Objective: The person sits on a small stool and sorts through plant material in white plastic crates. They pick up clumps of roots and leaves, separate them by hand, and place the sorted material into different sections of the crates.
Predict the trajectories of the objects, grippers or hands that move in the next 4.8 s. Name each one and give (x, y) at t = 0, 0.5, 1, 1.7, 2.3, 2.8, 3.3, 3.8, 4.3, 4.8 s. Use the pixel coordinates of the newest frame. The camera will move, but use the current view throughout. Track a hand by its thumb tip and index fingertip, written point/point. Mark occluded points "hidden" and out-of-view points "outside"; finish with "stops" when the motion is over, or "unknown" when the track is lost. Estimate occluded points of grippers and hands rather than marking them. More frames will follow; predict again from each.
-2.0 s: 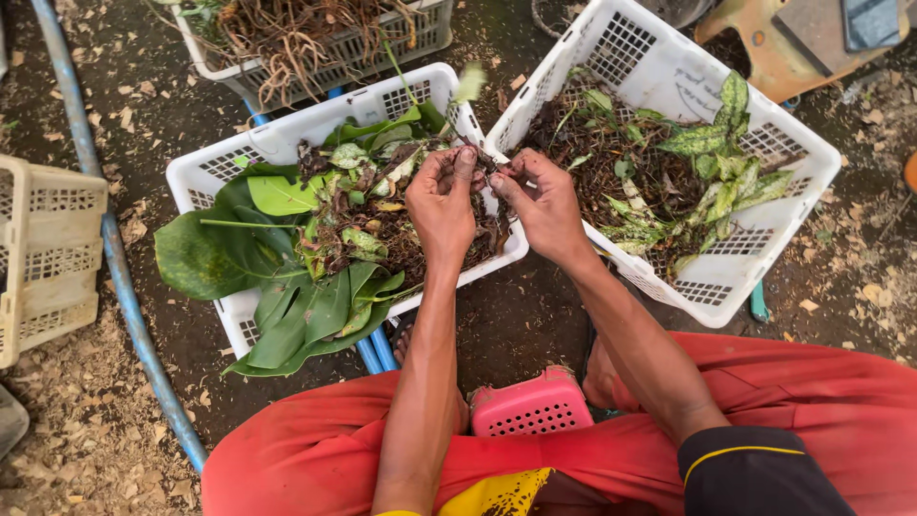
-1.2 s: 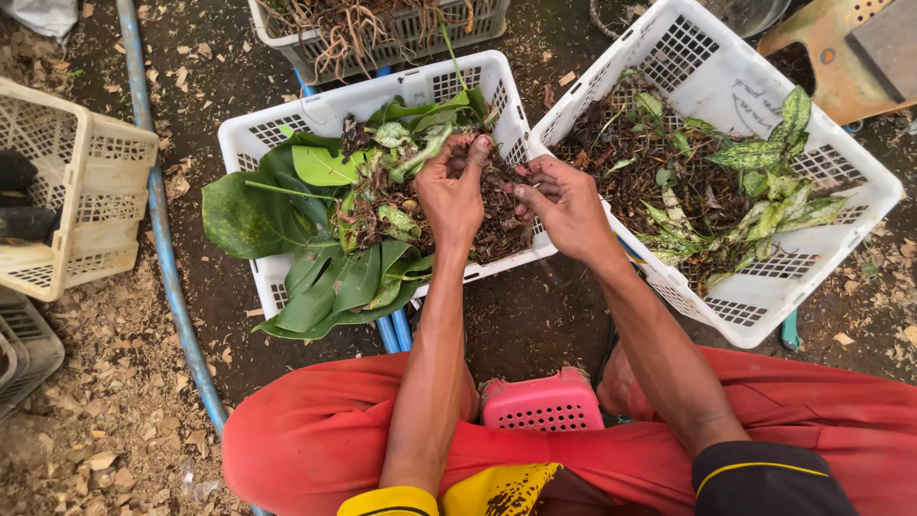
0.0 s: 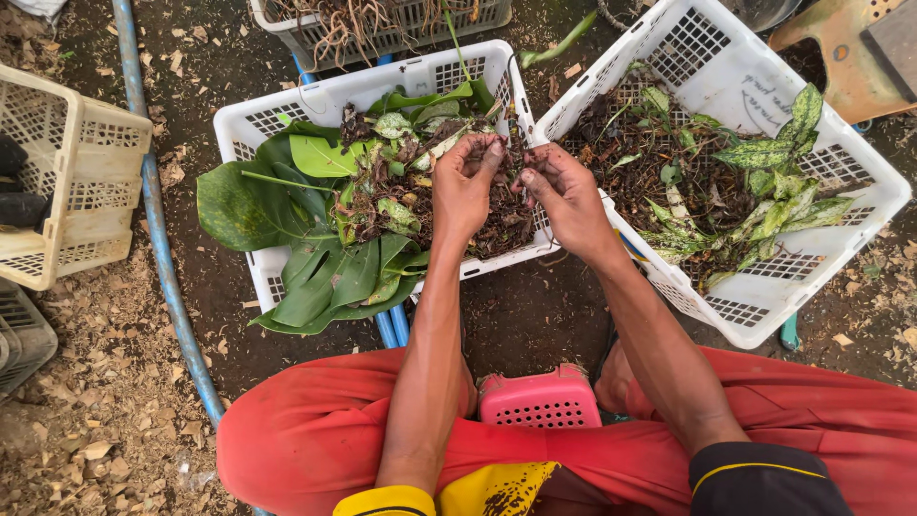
left hand: (501, 149)/(501, 139) (511, 157)/(504, 145) (497, 142)/(497, 138) (491, 141)/(493, 144) (483, 137)/(492, 132) (508, 154)/(499, 150) (506, 153)/(496, 153) (502, 148)/(501, 149) (490, 142)/(495, 143) (493, 140)/(510, 139)
right hand: (523, 174)/(519, 165) (519, 175)/(533, 172) (513, 172)/(531, 165) (501, 185)/(521, 167) (507, 178)/(518, 167) (524, 157)/(521, 166) (517, 163)/(514, 162) (517, 160)/(516, 159) (520, 161)/(517, 154) (525, 171)/(524, 159)

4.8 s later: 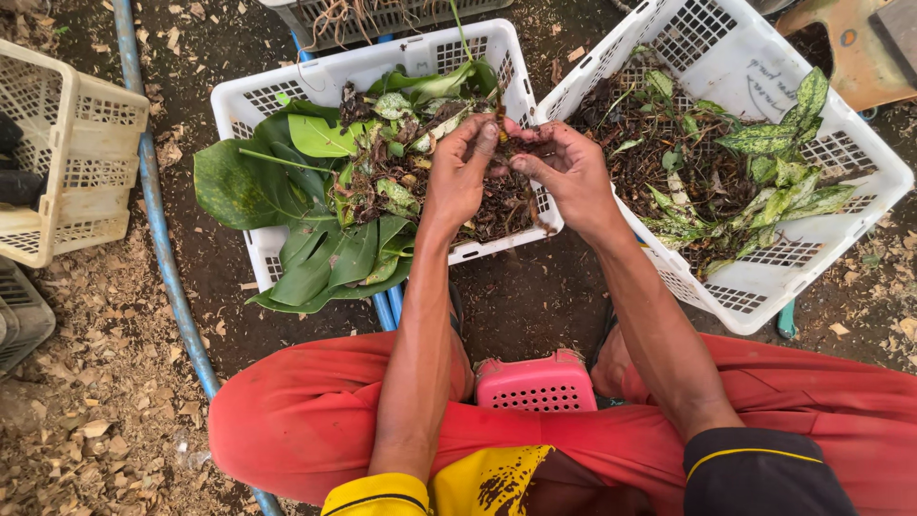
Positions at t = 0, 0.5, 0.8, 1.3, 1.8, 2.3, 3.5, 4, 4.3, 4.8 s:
plant cutting with long brown rooted stem and pale leaf: (504, 132) (518, 137) (523, 135) (516, 130) (515, 128) (449, 109) (474, 125) (464, 128) (467, 119) (477, 111)
left hand: (495, 127)/(512, 126) (508, 137)/(510, 124) (510, 139)/(513, 125) (508, 136)/(514, 128) (511, 138)/(510, 114) (464, 120)/(458, 105) (471, 139)/(474, 123) (476, 156)/(466, 124) (480, 163)/(474, 133) (482, 165)/(466, 132)
right hand: (526, 158)/(525, 147) (519, 155)/(524, 147) (531, 139)/(524, 138) (529, 149)/(530, 144) (516, 156)/(518, 150) (508, 172)/(504, 147) (481, 145)/(494, 146) (466, 113)/(470, 117) (474, 109)/(478, 115) (473, 114)/(485, 110)

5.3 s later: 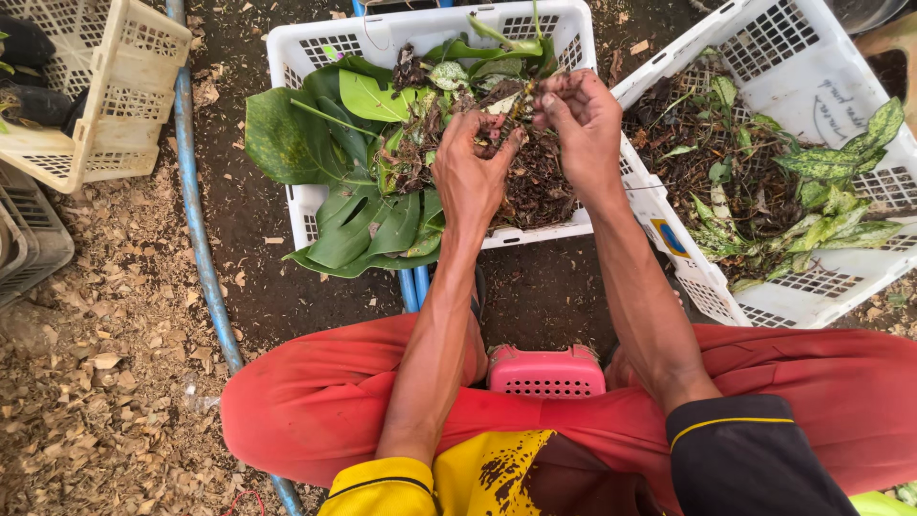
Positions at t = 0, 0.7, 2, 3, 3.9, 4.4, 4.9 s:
plant cutting with long brown rooted stem and pale leaf: (526, 103) (533, 117) (543, 115) (480, 120) (468, 95) (482, 90) hidden
left hand: (523, 133)/(498, 123) (537, 153)/(516, 139) (531, 149)/(526, 136) (465, 109)/(466, 99) (481, 112)/(481, 100) (452, 113)/(462, 104) (490, 121)/(492, 100)
right hand: (545, 95)/(548, 91) (555, 86)/(557, 89) (556, 102)/(556, 105) (492, 165)/(499, 156) (513, 132)/(518, 132) (513, 126)/(516, 121) outside

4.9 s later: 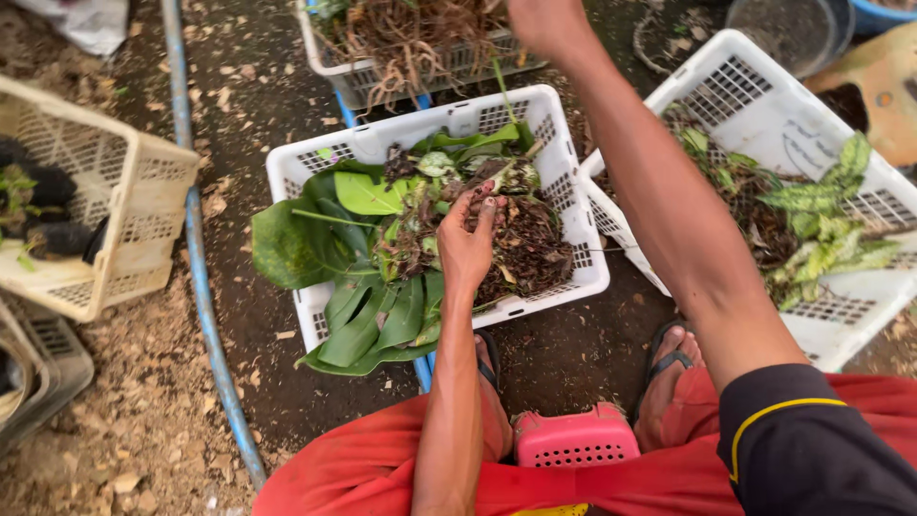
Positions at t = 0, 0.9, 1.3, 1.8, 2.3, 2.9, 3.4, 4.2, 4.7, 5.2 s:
small plant cutting with dark stem and narrow speckled leaf: hidden (679, 223) (733, 161) (574, 205) (550, 208) (557, 205) (546, 213) (534, 212) (542, 215) (544, 212)
left hand: (490, 204)/(489, 185) (610, 199)/(618, 183) (615, 194)/(624, 178) (545, 197)/(545, 176) (536, 205)/(532, 193) (547, 209)/(536, 198) (528, 212)/(534, 203) (525, 209)/(527, 202) (526, 211)/(525, 205) (533, 213)/(530, 207)
right hand: (512, 16)/outside (662, 232)/(676, 224) (727, 178)/(726, 178) (589, 234)/(581, 220) (559, 232)/(561, 224) (567, 225)/(573, 217) (568, 228)/(561, 224) (555, 230)/(552, 229) (553, 230)/(559, 223) (555, 223)/(567, 223)

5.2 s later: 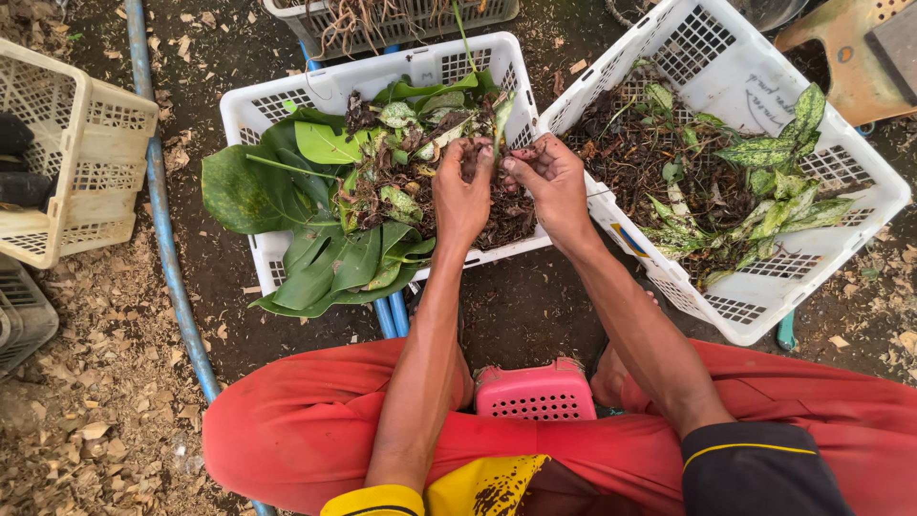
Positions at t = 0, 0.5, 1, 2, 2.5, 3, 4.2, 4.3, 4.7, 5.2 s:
small plant cutting with dark stem and narrow speckled leaf: (497, 152) (494, 157) (496, 152) (474, 151) (478, 153) (487, 157) (508, 129) (501, 135) (486, 146) (494, 141)
left hand: (486, 154)/(484, 148) (487, 161)/(485, 150) (477, 151)/(479, 142) (451, 130)/(457, 123) (453, 132)/(458, 122) (457, 131)/(465, 124) (480, 136)/(486, 144) (474, 130)/(474, 132) (448, 128)/(456, 126) (465, 131)/(466, 116)
right hand: (508, 163)/(519, 163) (505, 169)/(514, 167) (505, 170)/(513, 165) (498, 172)/(495, 174) (502, 177)/(489, 185) (513, 172)/(498, 169) (512, 155)/(519, 143) (507, 158)/(518, 149) (495, 172)/(507, 171) (507, 162)/(510, 164)

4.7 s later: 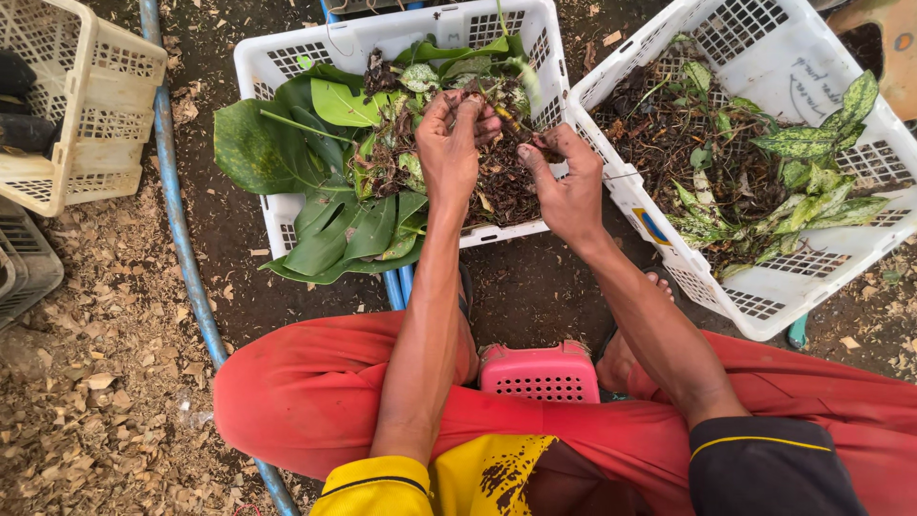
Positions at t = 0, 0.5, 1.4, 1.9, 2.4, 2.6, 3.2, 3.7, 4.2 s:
small plant cutting with dark stem and narrow speckled leaf: (513, 122) (521, 118) (517, 129) (517, 133) (525, 120) (524, 130) (535, 129) (538, 128) (543, 126)
left hand: (473, 100)/(482, 99) (491, 105)/(494, 89) (498, 105)/(505, 105) (494, 103)/(505, 107) (506, 130)/(509, 105) (504, 112)/(519, 99) (518, 113)/(527, 105) (529, 116)/(531, 102) (538, 120)/(541, 104)
right hand: (521, 150)/(534, 150) (534, 141)/(537, 143) (542, 141)/(528, 156) (540, 145)/(524, 154) (541, 136)/(547, 131) (540, 135)/(537, 135) (550, 130)/(551, 128) stops

